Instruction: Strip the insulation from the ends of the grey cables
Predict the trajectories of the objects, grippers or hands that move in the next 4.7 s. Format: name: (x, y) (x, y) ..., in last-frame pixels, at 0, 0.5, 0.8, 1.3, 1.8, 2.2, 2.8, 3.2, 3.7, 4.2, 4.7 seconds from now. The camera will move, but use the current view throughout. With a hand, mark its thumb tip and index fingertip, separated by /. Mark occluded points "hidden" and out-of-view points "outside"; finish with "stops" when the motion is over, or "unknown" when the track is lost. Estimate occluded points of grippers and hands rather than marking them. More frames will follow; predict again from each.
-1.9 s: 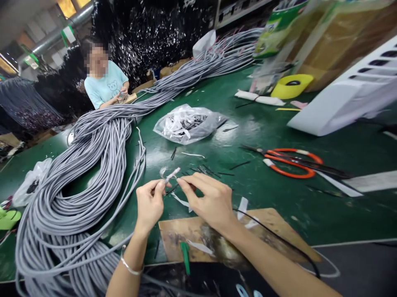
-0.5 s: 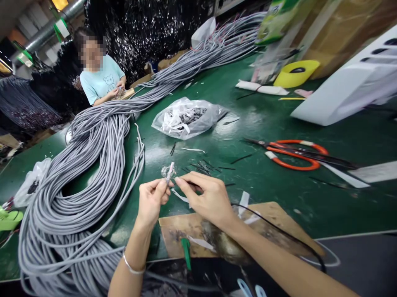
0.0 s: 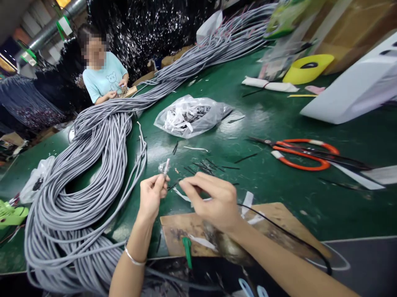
grey cable: (164, 176) (171, 181) (170, 182) (171, 184) (176, 184) (175, 182) stops
left hand: (168, 173)/(170, 182) (173, 180)/(175, 190) (173, 182)/(174, 190) (173, 183)/(176, 192) (178, 184)/(180, 193) (182, 185)/(178, 183) (178, 183)/(181, 190) (177, 182)/(176, 178) (171, 184)/(175, 178) (173, 187)/(180, 184) (171, 185)/(176, 179)
right hand: (180, 185)/(179, 195) (177, 179)/(177, 187) (178, 178)/(178, 189) (178, 181)/(184, 196) (177, 183)/(176, 182) (173, 195)/(172, 176) (182, 173)/(182, 177) (186, 175)/(188, 176) (181, 178)/(181, 180) (179, 182)/(178, 187) (180, 182)/(178, 189)

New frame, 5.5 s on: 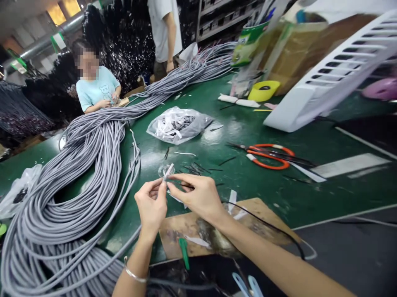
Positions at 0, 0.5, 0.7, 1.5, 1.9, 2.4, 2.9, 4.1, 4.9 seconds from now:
grey cable: (165, 178) (168, 181) (169, 184) (172, 194) (170, 195) (169, 197) (163, 185) (166, 195) (170, 183)
left hand: (166, 183)/(166, 180) (170, 182)/(172, 185) (173, 185)/(174, 192) (177, 184)/(177, 191) (174, 181)/(173, 191) (173, 180)/(174, 192) (168, 186)/(164, 178) (154, 185)/(156, 190) (168, 183)/(175, 184)
right hand: (170, 182)/(165, 179) (173, 182)/(169, 184) (172, 180)/(169, 183) (182, 171)/(173, 175) (176, 184)/(168, 174) (175, 186)/(166, 188) (173, 187)/(166, 189) (191, 172)/(183, 176) (166, 165)/(177, 180)

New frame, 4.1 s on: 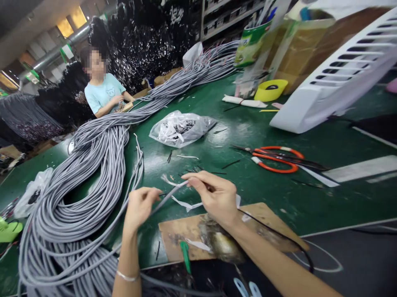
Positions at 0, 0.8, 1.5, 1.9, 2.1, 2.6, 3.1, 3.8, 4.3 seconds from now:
grey cable: (166, 198) (169, 187) (163, 183) (164, 182) (158, 181) (162, 179) (163, 178) (180, 190) (164, 181)
left hand: (156, 188)/(158, 193) (168, 187)/(175, 188) (157, 183)/(167, 180) (160, 185)/(168, 181) (157, 182)/(163, 178) (160, 182)/(164, 176) (160, 182)/(164, 176) (175, 189)/(181, 191) (162, 183)/(168, 181)
right hand: (190, 176)/(183, 180) (165, 170)/(176, 184) (167, 176)/(175, 190) (164, 173)/(175, 187) (175, 174)/(174, 174) (176, 177)/(174, 178) (177, 177)/(177, 179) (190, 163)/(189, 168) (176, 177)/(173, 181)

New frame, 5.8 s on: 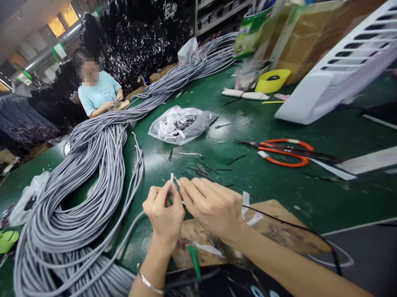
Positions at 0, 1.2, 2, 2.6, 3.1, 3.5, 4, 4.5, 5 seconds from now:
grey cable: (171, 183) (163, 187) (168, 188) (168, 192) (170, 190) (170, 192) (166, 191) (173, 194) (169, 199)
black wire stripper pliers: (310, 154) (310, 154) (310, 154) (310, 154) (310, 154) (310, 154) (310, 154) (313, 148) (217, 200)
left hand: (171, 186)/(174, 182) (164, 188)/(171, 190) (163, 187)/(172, 184) (164, 183)/(177, 184) (172, 191)/(175, 182) (174, 190)/(174, 186) (172, 188)/(172, 182) (179, 197)/(180, 182) (176, 202)/(180, 219)
right hand: (181, 182)/(180, 182) (176, 178)/(180, 186) (177, 184)/(182, 193) (186, 192)/(192, 198) (172, 188)/(173, 192) (177, 199)/(186, 215) (198, 194)/(198, 198) (294, 146)/(280, 148) (209, 191)/(203, 196)

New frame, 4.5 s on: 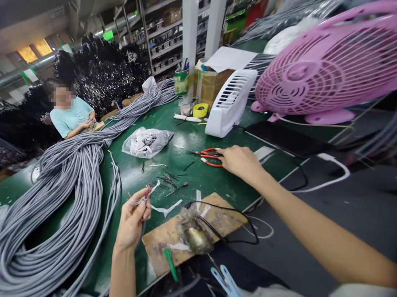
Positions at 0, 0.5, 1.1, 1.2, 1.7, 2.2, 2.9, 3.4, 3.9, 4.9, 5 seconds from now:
grey cable: (144, 200) (141, 205) (145, 207) (146, 206) (142, 204) (157, 209) (146, 205) (140, 197) (140, 201) (145, 202) (142, 201)
orange-handled scissors: (210, 157) (210, 157) (210, 157) (210, 157) (205, 156) (169, 191) (165, 190) (161, 193) (162, 192) (167, 191) (165, 195)
black wire stripper pliers: (224, 156) (169, 197) (172, 191) (176, 184) (188, 182) stops
left hand: (148, 202)/(148, 190) (145, 206)/(150, 221) (150, 204)/(159, 214) (150, 203)/(156, 201) (151, 196)/(153, 193) (157, 194)/(159, 205) (153, 200)/(147, 188) (144, 194)/(146, 195) (145, 196)/(145, 201) (150, 202)/(142, 201) (148, 202)/(140, 202)
right hand: (218, 155)/(212, 157) (169, 194)/(167, 200) (164, 189)/(164, 199) (169, 182)/(169, 188) (211, 158)/(207, 159) (159, 192)/(166, 187) (150, 194)/(160, 186) (145, 198)/(157, 191) (145, 198)/(156, 190) (147, 196)/(159, 191) (146, 198)/(158, 194)

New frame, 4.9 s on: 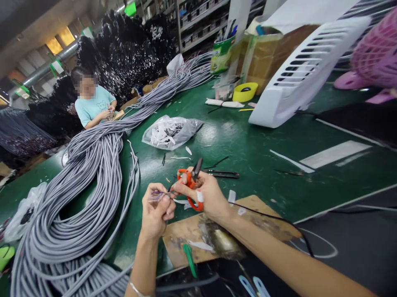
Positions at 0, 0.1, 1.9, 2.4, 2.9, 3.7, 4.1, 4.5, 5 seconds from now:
grey cable: (166, 196) (162, 194) (169, 195) outside outside outside outside hidden hidden
grey cable: hidden hidden hidden hidden hidden (156, 246) (150, 231) (143, 245) (159, 190)
orange-handled scissors: (192, 186) (189, 191) (279, 158) stops
left hand: (171, 196)/(162, 194) (169, 195)/(159, 194) (175, 198)/(172, 187) outside (142, 227)/(143, 219) outside unknown

